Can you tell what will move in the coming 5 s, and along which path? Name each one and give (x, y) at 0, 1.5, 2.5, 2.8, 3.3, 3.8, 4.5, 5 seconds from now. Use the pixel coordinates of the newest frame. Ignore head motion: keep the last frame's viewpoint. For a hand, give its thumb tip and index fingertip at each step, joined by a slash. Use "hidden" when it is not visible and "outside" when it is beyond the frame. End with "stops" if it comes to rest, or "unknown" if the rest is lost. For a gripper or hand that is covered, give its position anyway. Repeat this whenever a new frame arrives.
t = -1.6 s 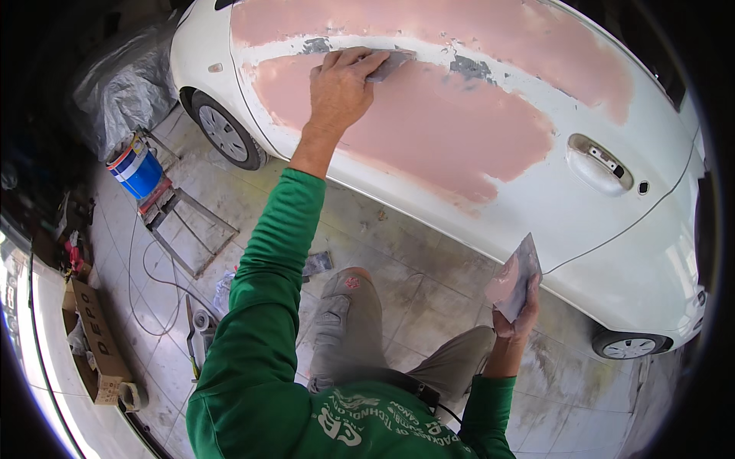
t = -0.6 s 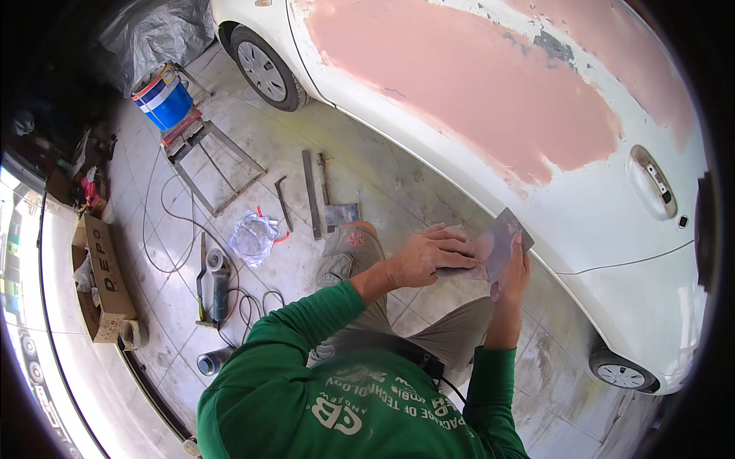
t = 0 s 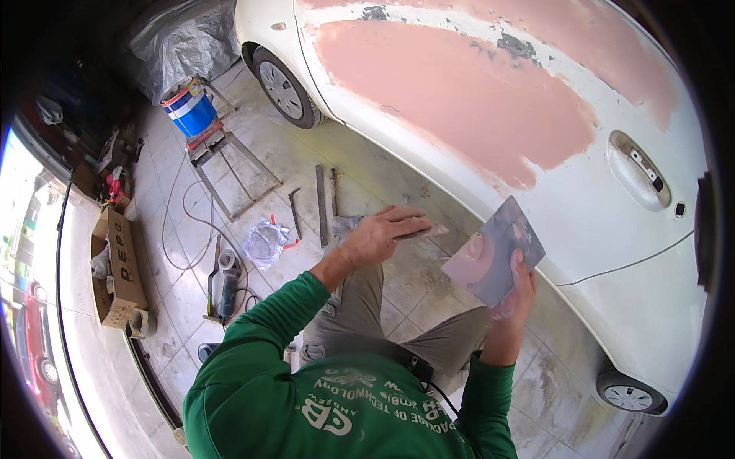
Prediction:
metal putty spreader: (423, 233) (307, 50) (330, 64) (297, 55) (345, 58) (314, 61) (314, 51) (312, 78)
metal plate with pink filler: (495, 254) (700, 242) (677, 238) (668, 234) (665, 216) (668, 218) (668, 224) (672, 226)
left hand: (405, 233)/(427, 220) (308, 62)/(312, 55) (329, 75)/(328, 61) (298, 57)/(298, 43) (339, 69)/(342, 45) (317, 68)/(313, 57) (316, 59)/(313, 45) (315, 81)/(316, 78)
right hand: (517, 247)/(503, 229) (698, 236)/(693, 225) (690, 231)/(685, 226) (685, 230)/(679, 226) (681, 211)/(676, 207) (683, 216)/(678, 211) (685, 217)/(679, 212) (687, 219)/(682, 217)

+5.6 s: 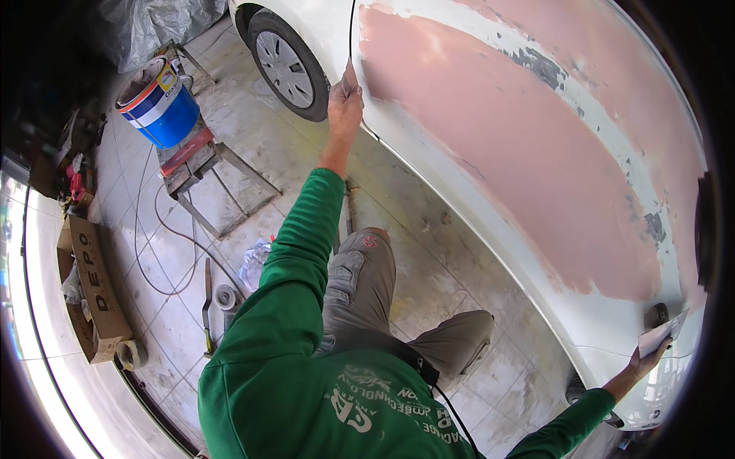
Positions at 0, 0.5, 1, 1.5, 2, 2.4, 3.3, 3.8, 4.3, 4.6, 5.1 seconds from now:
metal putty spreader: (349, 79) (444, 131) (370, 85) (345, 83) (413, 122) (354, 70) (361, 74) (413, 140) (361, 56) (463, 137) (341, 46)
left hand: (357, 89)/(355, 78) (437, 142)/(447, 116) (380, 103)/(368, 83) (350, 94)/(350, 88) (411, 134)/(406, 115) (365, 85)/(360, 71) (369, 89)/(367, 78) (414, 155)/(416, 141) (375, 73)/(364, 52) (458, 162)/(453, 124) (348, 60)/(351, 57)

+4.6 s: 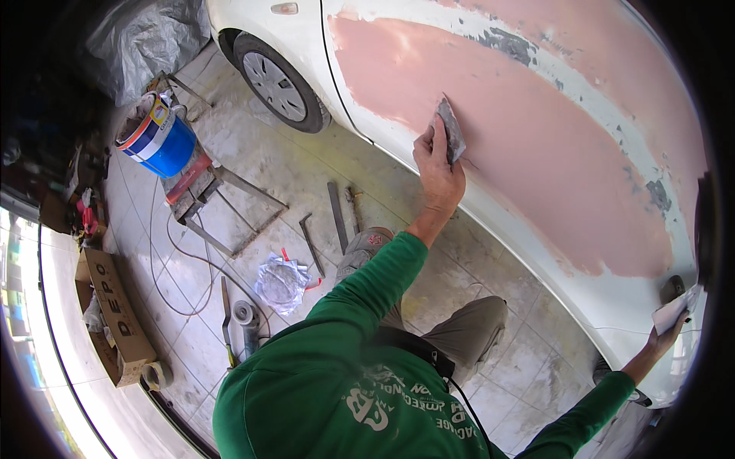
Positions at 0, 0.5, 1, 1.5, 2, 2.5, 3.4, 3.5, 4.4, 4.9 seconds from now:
metal putty spreader: (450, 130) (320, 56) (492, 190) (328, 74) (480, 180) (331, 82) (309, 71) (317, 56) (512, 251) (455, 284)
metal plate with pink filler: (674, 311) (670, 311) (674, 318) (670, 314) (671, 314) (665, 318) (665, 305) (666, 309) (525, 266) (566, 254)
left hand: (449, 155)/(438, 118) (328, 69)/(331, 65) (471, 199)/(490, 167) (340, 91)/(334, 79) (475, 197)/(475, 163) (347, 95)/(337, 82) (323, 79)/(318, 72) (328, 67)/(324, 61) (502, 272)/(526, 234) (448, 259)/(471, 259)
right hand: (685, 315)/(684, 300) (683, 313)/(682, 298) (686, 319)/(685, 304) (685, 312)/(685, 295) (685, 314)/(684, 297) (683, 318)/(683, 302) (681, 308)/(679, 290) (682, 312)/(680, 292) (550, 268)/(538, 244) (592, 259)/(587, 241)

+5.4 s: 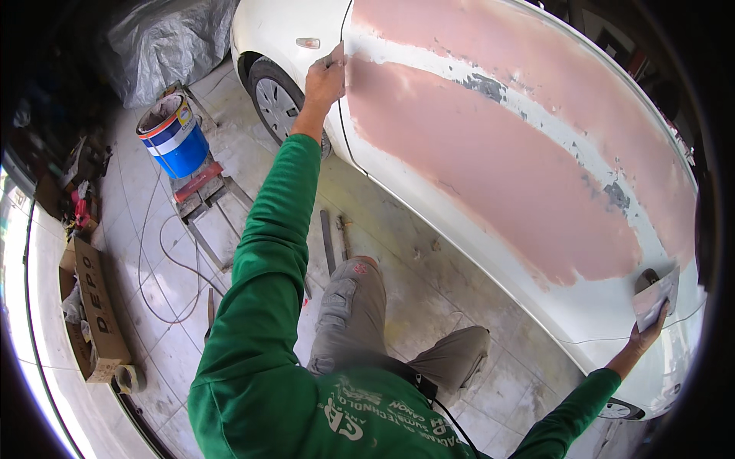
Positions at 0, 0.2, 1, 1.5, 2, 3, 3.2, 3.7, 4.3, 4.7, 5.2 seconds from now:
metal putty spreader: (336, 62) (360, 64) (400, 89) (341, 72) (344, 104) (364, 86) (416, 128) (334, 74) (331, 109) (457, 209) (473, 243)
metal plate with pink filler: (655, 298) (654, 296) (656, 305) (653, 308) (656, 311) (654, 312) (657, 312) (657, 304) (658, 310) (656, 309) (538, 303)
left hand: (339, 62)/(344, 59) (367, 72)/(363, 65) (398, 105)/(397, 79) (346, 83)/(353, 71) (347, 109)/(354, 99) (369, 101)/(362, 78) (405, 138)/(409, 111) (339, 84)/(337, 69) (334, 114)/(334, 103) (460, 211)/(463, 193) (476, 255)/(490, 227)
right hand: (669, 306)/(665, 294) (667, 303)/(663, 293) (668, 309)/(663, 300) (665, 314)/(662, 305) (668, 314)/(665, 306) (666, 314)/(663, 306) (668, 313)/(664, 306) (668, 309)/(664, 300) (669, 311)/(666, 302) (665, 311)/(663, 300) (560, 306)/(552, 289)

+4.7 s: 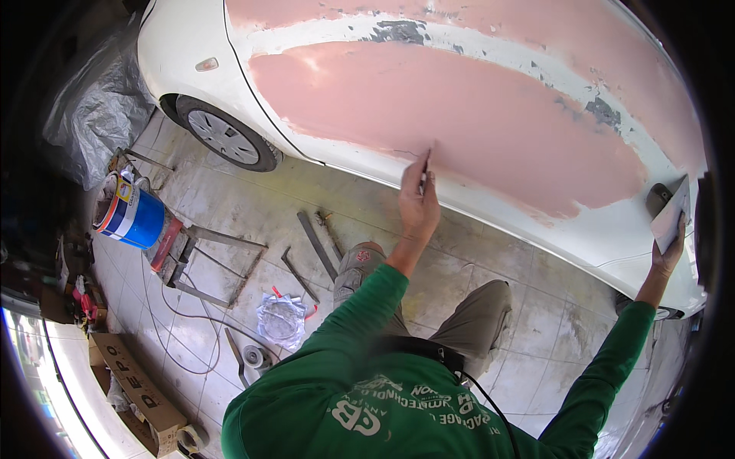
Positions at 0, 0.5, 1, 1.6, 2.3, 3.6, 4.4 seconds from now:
metal putty spreader: (425, 172) (448, 217) (438, 271) (433, 272) (318, 279) outside outside
metal plate with pink filler: (672, 216) (546, 247) (496, 273) (502, 250) (534, 238) (595, 451) hidden
left hand: (430, 174)/(426, 152) (456, 229)/(463, 192) (426, 277)/(451, 264) (431, 278)/(439, 264) (318, 285)/(316, 280) outside/(220, 6) outside
right hand: (682, 218)/(677, 204) (570, 246)/(557, 227) (515, 266)/(497, 253) (518, 250)/(511, 230) (537, 249)/(535, 237) (606, 445)/(600, 440) unknown

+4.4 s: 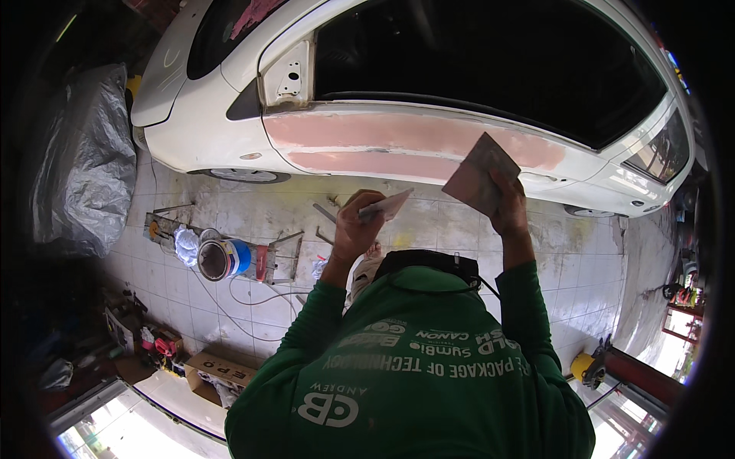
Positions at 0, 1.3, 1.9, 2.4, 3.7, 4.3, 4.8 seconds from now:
metal putty spreader: (388, 207) (479, 261) (359, 147) (432, 148) (555, 176) (445, 171) (389, 138)
metal plate with pink filler: (481, 174) (581, 240) (541, 249) (553, 250) (602, 218) (596, 208) (595, 231)
left hand: (372, 211)/(375, 201) (459, 270)/(468, 252) (354, 151)/(343, 143) (427, 149)/(419, 139) (552, 173)/(548, 160) (442, 176)/(434, 166) (385, 139)/(372, 131)
right hand: (497, 178)/(493, 166) (595, 236)/(577, 212) (548, 244)/(546, 238) (561, 249)/(560, 243) (608, 221)/(603, 211) (608, 207)/(594, 197) (605, 232)/(596, 223)

